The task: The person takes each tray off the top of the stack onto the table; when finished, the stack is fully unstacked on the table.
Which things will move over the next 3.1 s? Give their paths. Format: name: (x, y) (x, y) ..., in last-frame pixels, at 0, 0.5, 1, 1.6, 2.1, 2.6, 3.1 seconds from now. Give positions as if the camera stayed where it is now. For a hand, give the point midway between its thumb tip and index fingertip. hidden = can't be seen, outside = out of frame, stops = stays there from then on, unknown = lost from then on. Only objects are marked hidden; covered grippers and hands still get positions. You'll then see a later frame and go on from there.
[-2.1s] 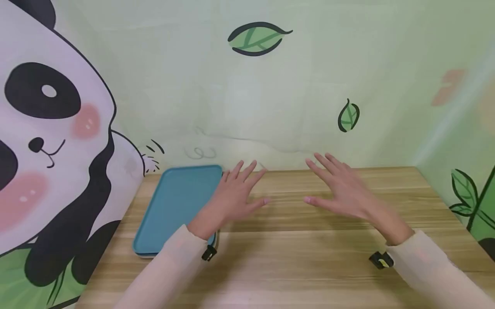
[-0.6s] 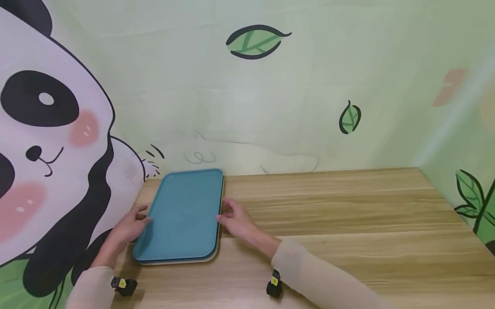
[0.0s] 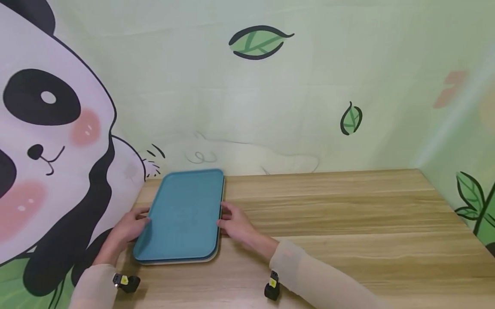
teal tray: (185, 213) (199, 214) (238, 211) (269, 210) stops
left hand: (153, 208) (169, 209) (204, 205) (231, 205) stops
right hand: (218, 207) (234, 208) (270, 204) (297, 202) (298, 203) (297, 199) (296, 195)

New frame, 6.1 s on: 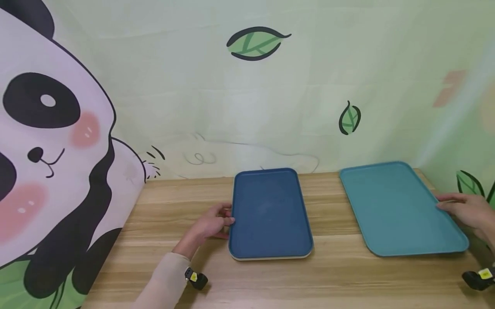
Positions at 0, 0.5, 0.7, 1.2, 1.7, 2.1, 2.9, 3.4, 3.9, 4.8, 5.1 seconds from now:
dark blue tray: (269, 212) (269, 212) (269, 212) (269, 212) (269, 212) (270, 212) (284, 211) (315, 211) (319, 214) (326, 212) (326, 211)
left hand: (232, 209) (232, 209) (232, 209) (232, 209) (232, 208) (233, 208) (245, 208) (273, 207) (276, 207) (285, 207) (284, 208)
right hand: (422, 196) (429, 201) (429, 204) (369, 187) (300, 196) (296, 200) (309, 199) (339, 199) (344, 202) (349, 200) (349, 200)

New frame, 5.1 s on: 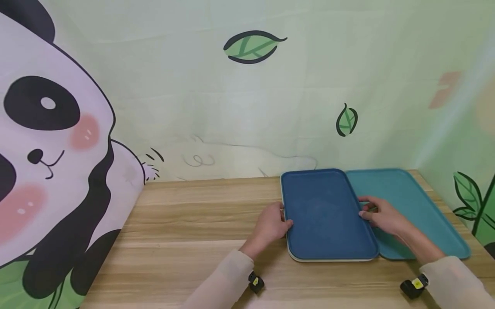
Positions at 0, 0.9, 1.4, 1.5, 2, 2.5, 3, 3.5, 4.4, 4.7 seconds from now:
dark blue tray: (324, 213) (321, 212) (310, 217) (303, 216) (265, 211) (244, 212) (248, 215) (248, 218) stops
left hand: (282, 209) (279, 203) (268, 205) (262, 204) (228, 203) (209, 205) (215, 208) (214, 213) (271, 202) (280, 204)

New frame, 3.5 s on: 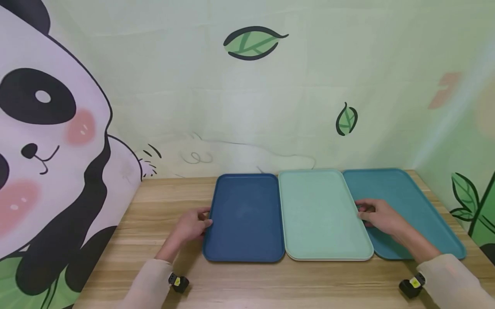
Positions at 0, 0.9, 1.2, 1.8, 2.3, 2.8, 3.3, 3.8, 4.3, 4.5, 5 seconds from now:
mint green tray: (322, 213) (322, 213) (322, 213) (321, 213) (320, 212) (319, 212) (289, 214) (225, 207) (187, 211) (178, 209) (170, 214)
left hand: (212, 211) (269, 200) (278, 202) (278, 203) (276, 198) (277, 197) (248, 200) (191, 196) (157, 201) (152, 202) (142, 204)

